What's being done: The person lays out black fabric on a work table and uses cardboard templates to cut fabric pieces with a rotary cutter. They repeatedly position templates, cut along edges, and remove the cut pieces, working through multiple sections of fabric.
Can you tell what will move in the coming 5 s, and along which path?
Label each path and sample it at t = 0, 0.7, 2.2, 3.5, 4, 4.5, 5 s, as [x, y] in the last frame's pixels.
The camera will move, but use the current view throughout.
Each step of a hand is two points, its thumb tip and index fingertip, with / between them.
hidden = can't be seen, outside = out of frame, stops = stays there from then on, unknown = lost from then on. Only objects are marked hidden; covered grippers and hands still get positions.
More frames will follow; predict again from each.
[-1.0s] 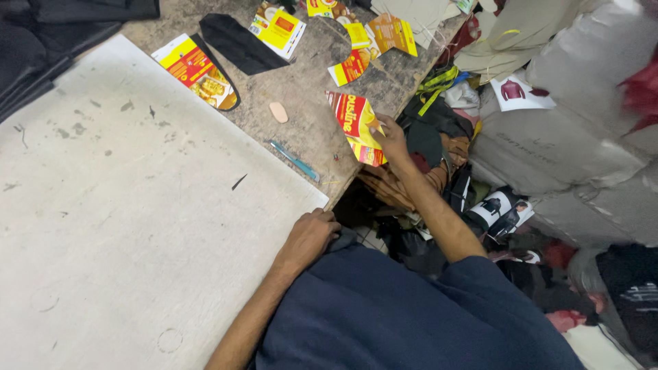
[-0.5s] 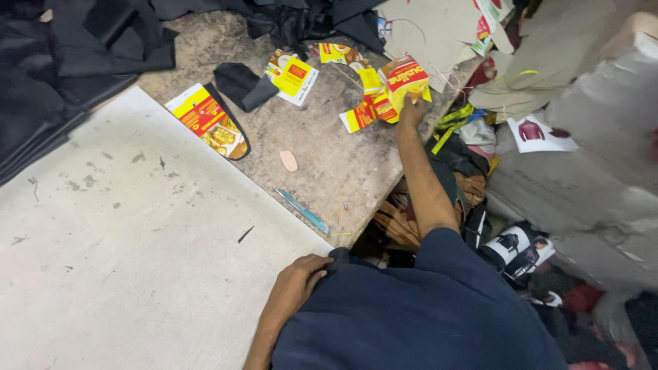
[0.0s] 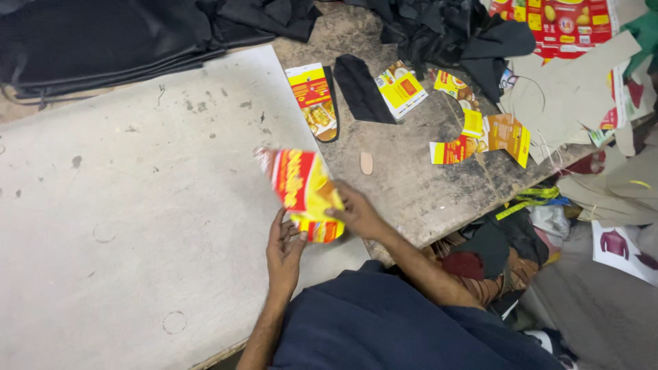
small Mousline cardboard template: [303, 192] [277, 228] [353, 179] [466, 114] stops
irregular black leather piece: [103, 36] [103, 36] [103, 36] [77, 20] [89, 172] [81, 298] [48, 298]
blue cutter knife: [362, 215] [362, 215] hidden [381, 194] [392, 187] [388, 197] [388, 197]
left hand: [303, 233]/[289, 209] [280, 247]/[272, 235] [355, 198]/[351, 181] [129, 64]/[126, 55] [75, 235]/[89, 228] [181, 339]/[170, 337] [205, 248]/[221, 223]
right hand: [327, 209]/[323, 184] [308, 256]/[309, 215] [381, 197]/[394, 165] [384, 211]/[380, 198] [377, 213]/[374, 202] [211, 256]/[212, 231] [92, 238]/[97, 244]

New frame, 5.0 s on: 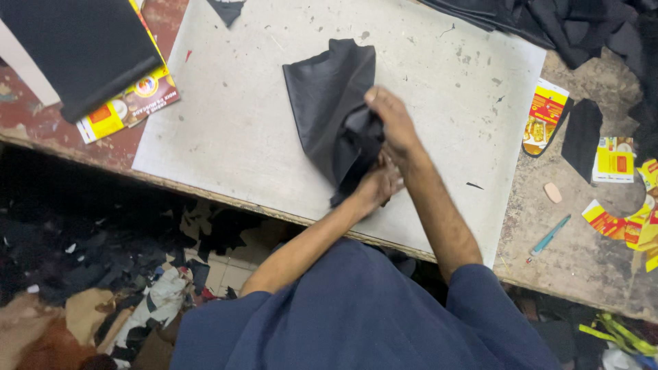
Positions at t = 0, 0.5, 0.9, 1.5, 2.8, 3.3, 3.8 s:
irregular black leather piece: [334, 113] [417, 89] [366, 134] [356, 144] [373, 147] stops
large yellow and brown cardboard template: [129, 101] [129, 101] [129, 101] [129, 101] [129, 101] [142, 95] [272, 37]
black fabric panel with curled edge: [87, 49] [87, 49] [87, 49] [87, 49] [87, 49] [108, 49] [152, 70]
left hand: [399, 162]/[409, 154] [333, 102]/[336, 90] [285, 158]/[283, 151] [382, 142]/[356, 113] [94, 106]/[32, 101] [96, 113]/[46, 98] [123, 121]/[108, 89]
right hand: [369, 97]/[367, 103] [467, 176]/[472, 182] [415, 210]/[429, 193] [418, 221]/[422, 202] [286, 159]/[284, 134] [153, 72]/[163, 68] [313, 114]/[314, 111]

